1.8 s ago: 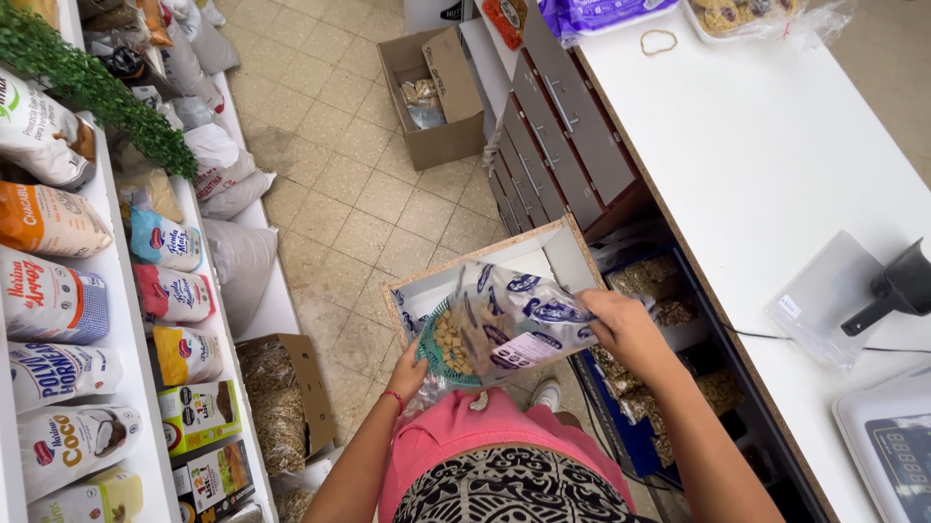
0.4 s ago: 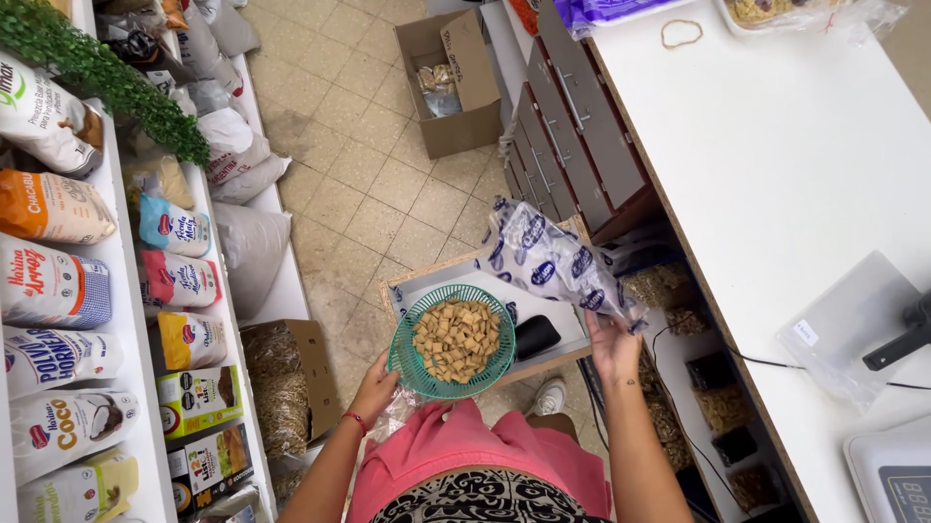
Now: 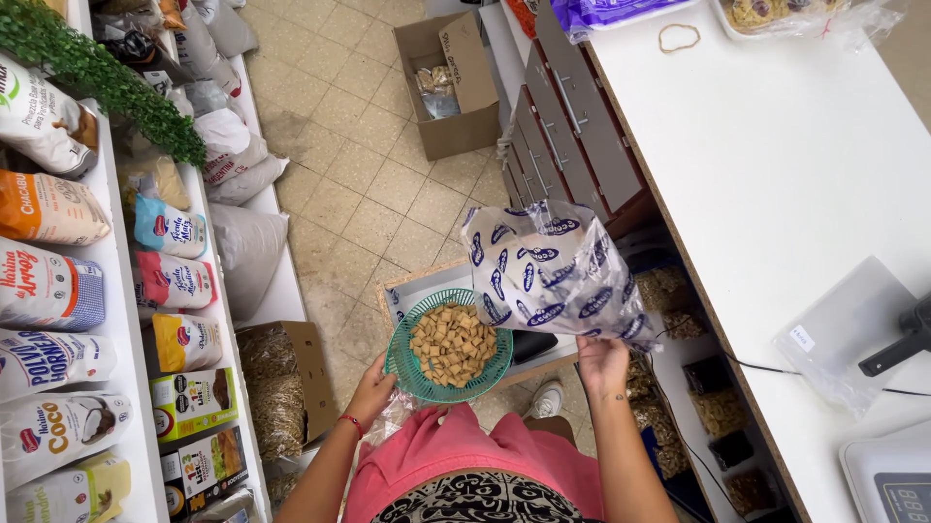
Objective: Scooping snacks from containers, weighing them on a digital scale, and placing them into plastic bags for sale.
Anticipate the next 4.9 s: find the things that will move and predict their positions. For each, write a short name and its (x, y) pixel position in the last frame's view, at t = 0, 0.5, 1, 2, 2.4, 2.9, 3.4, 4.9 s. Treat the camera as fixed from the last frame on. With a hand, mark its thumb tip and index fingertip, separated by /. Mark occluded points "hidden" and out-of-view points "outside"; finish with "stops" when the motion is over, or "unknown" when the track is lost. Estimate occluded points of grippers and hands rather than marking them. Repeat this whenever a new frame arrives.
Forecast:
green plastic basket: (451, 346) (458, 351) (468, 333) (468, 333) (457, 340) (460, 337) (464, 349) (482, 338)
large snack bag with blue logos: (553, 273) (515, 275) stops
small clear plastic bag: (390, 417) (401, 418) (423, 396) (421, 397) (415, 403) (415, 402) (414, 407) (433, 399)
left hand: (395, 380)/(396, 344) (402, 379)/(405, 345) (424, 356)/(420, 330) (414, 354)/(410, 318) (407, 363)/(401, 326) (407, 359)/(402, 325) (408, 366)/(407, 331) (430, 351)/(431, 320)
right hand: (603, 327)/(609, 326) (503, 341)/(507, 330) (520, 313)/(522, 317) (517, 346)/(513, 332) (509, 350)/(505, 333) (511, 352)/(514, 328) (512, 361)/(519, 337) (527, 343)/(528, 327)

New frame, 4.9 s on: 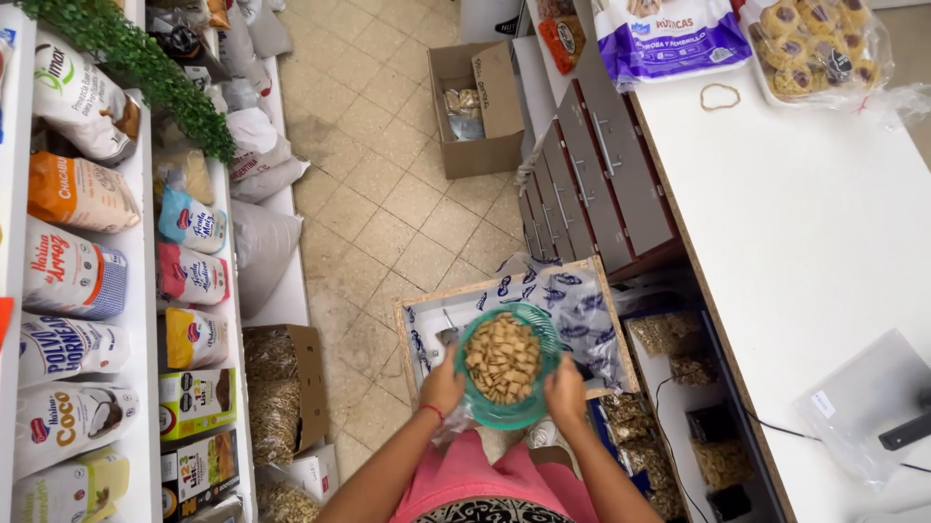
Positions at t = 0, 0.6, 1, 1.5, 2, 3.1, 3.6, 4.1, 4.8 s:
green plastic basket: (506, 365) (507, 362) (482, 357) (516, 355) (481, 356) (523, 328) (580, 326) (541, 341) (553, 359)
small clear plastic bag: (454, 421) (458, 416) (436, 411) (461, 416) (437, 414) (428, 406) (442, 415) (454, 434) hidden
left hand: (456, 372)/(458, 341) (454, 368)/(455, 339) (444, 366)/(438, 337) (467, 369)/(466, 339) (449, 368)/(437, 339) (440, 374)/(439, 365) (459, 381)/(450, 369) (482, 376)/(464, 333) (479, 345)/(494, 302)
right hand: (548, 374)/(550, 358) (547, 371)/(550, 356) (537, 368)/(539, 352) (555, 363)/(559, 347) (537, 361)/(538, 348) (572, 346)/(570, 336) (618, 367)/(614, 356) (597, 376)/(601, 353) (558, 404)/(565, 381)

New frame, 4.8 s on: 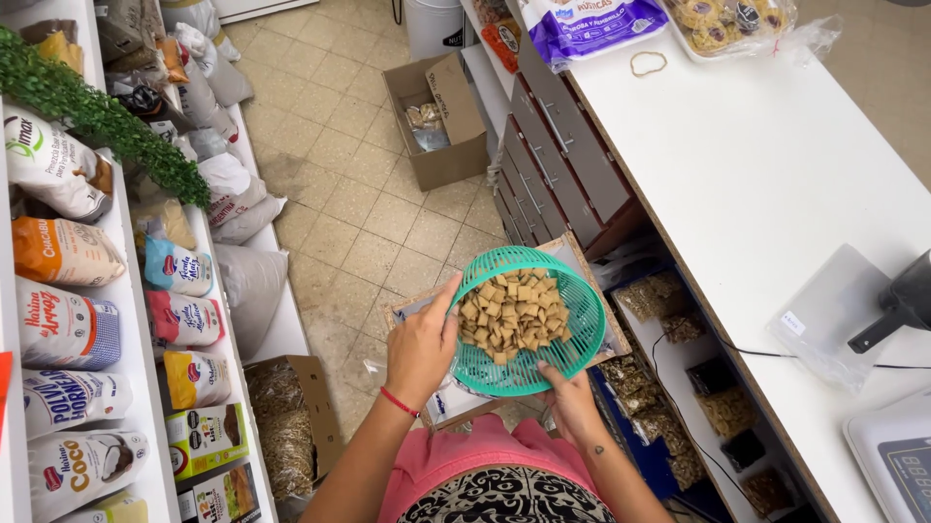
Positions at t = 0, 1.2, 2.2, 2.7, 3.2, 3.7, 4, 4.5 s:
green plastic basket: (524, 320) (793, 246) (904, 177) (906, 172) (903, 171) (893, 171) (848, 177) (856, 175)
small clear plastic bag: hidden (660, 324) (763, 237) (766, 224) (769, 211) (750, 227) (719, 223) (729, 194)
black plastic scoop: (902, 302) outside (892, 197) (829, 249) (808, 224) (797, 210) (846, 204) (875, 220)
left hand: (449, 316)/(455, 273) (665, 271)/(658, 209) (787, 166)/(802, 124) (850, 146)/(854, 109) (812, 146)/(804, 123) (795, 153)/(776, 133) (748, 160)/(729, 146) (759, 153)/(758, 131)
right hand: (539, 363)/(543, 343) (891, 328)/(896, 337) outside (878, 282)/(864, 262) (836, 259)/(835, 240) (830, 243)/(835, 226) (886, 251)/(896, 235) (925, 269)/(930, 255)

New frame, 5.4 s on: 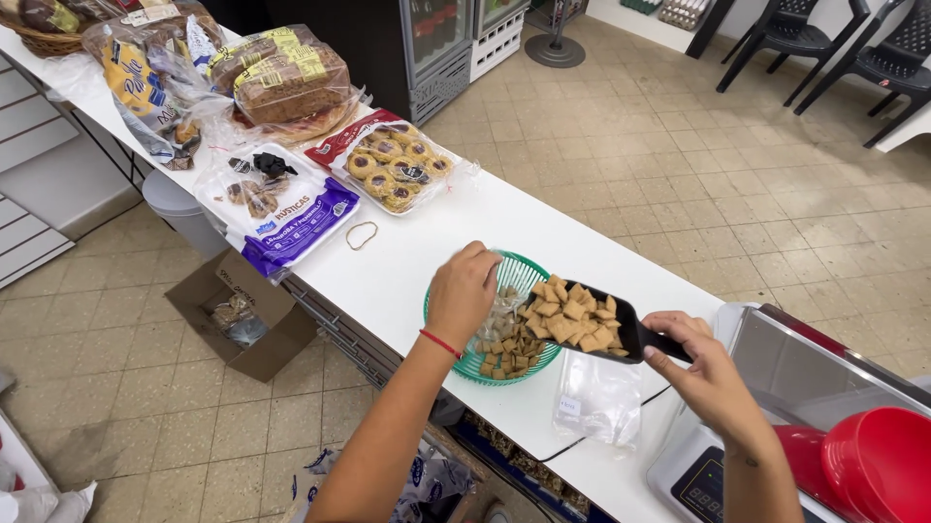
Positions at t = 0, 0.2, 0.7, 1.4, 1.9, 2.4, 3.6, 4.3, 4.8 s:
green plastic basket: (498, 320) (498, 320) (498, 320) (498, 320) (498, 320) (498, 320) (498, 320) (504, 319) (502, 344)
small clear plastic bag: (502, 312) (503, 339) (513, 342) (514, 334) (513, 316) (706, 347) (896, 484) stops
black plastic scoop: (589, 321) (568, 327) (556, 311) (548, 277) (594, 260) outside outside (594, 344) (532, 316)
left hand: (493, 270)/(499, 268) (488, 299)/(511, 279) (501, 333)/(506, 284) (505, 319)/(497, 269) (508, 316)/(503, 264) (766, 364)/(859, 298) outside (484, 365)/(433, 343) (456, 379)/(441, 326)
right hand: (646, 350)/(640, 327) (626, 353)/(619, 333) (610, 330)/(605, 308) (600, 272)/(596, 257) (658, 266)/(649, 240) outside outside (655, 359)/(639, 345) (588, 331)/(565, 316)

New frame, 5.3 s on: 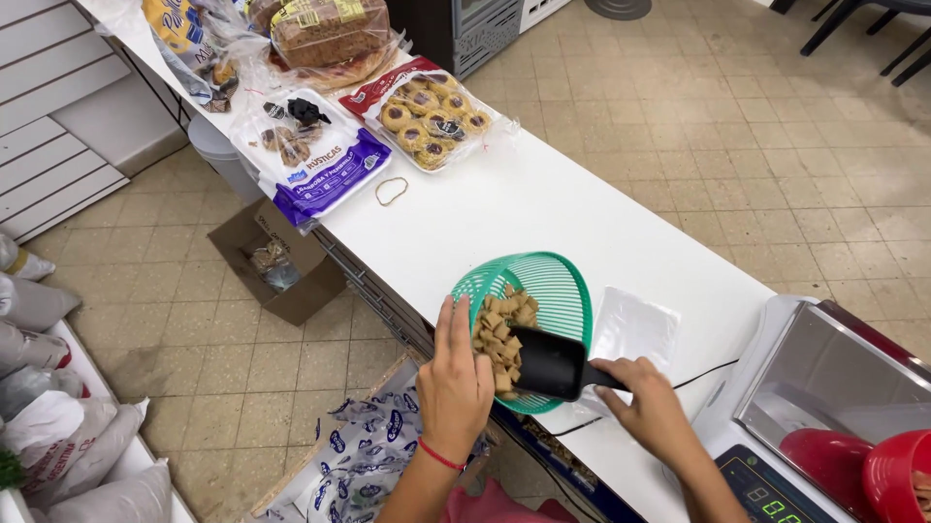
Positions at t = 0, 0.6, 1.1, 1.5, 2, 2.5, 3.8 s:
black plastic scoop: (550, 363) (556, 334) (612, 340) (851, 518) outside outside outside
left hand: (474, 352)/(465, 299) (452, 352)/(438, 306) (472, 343)/(452, 309) (699, 446)/(713, 422) outside outside outside
right hand: (595, 390)/(589, 364) (603, 377)/(599, 354) (663, 404)/(662, 375) outside outside outside outside

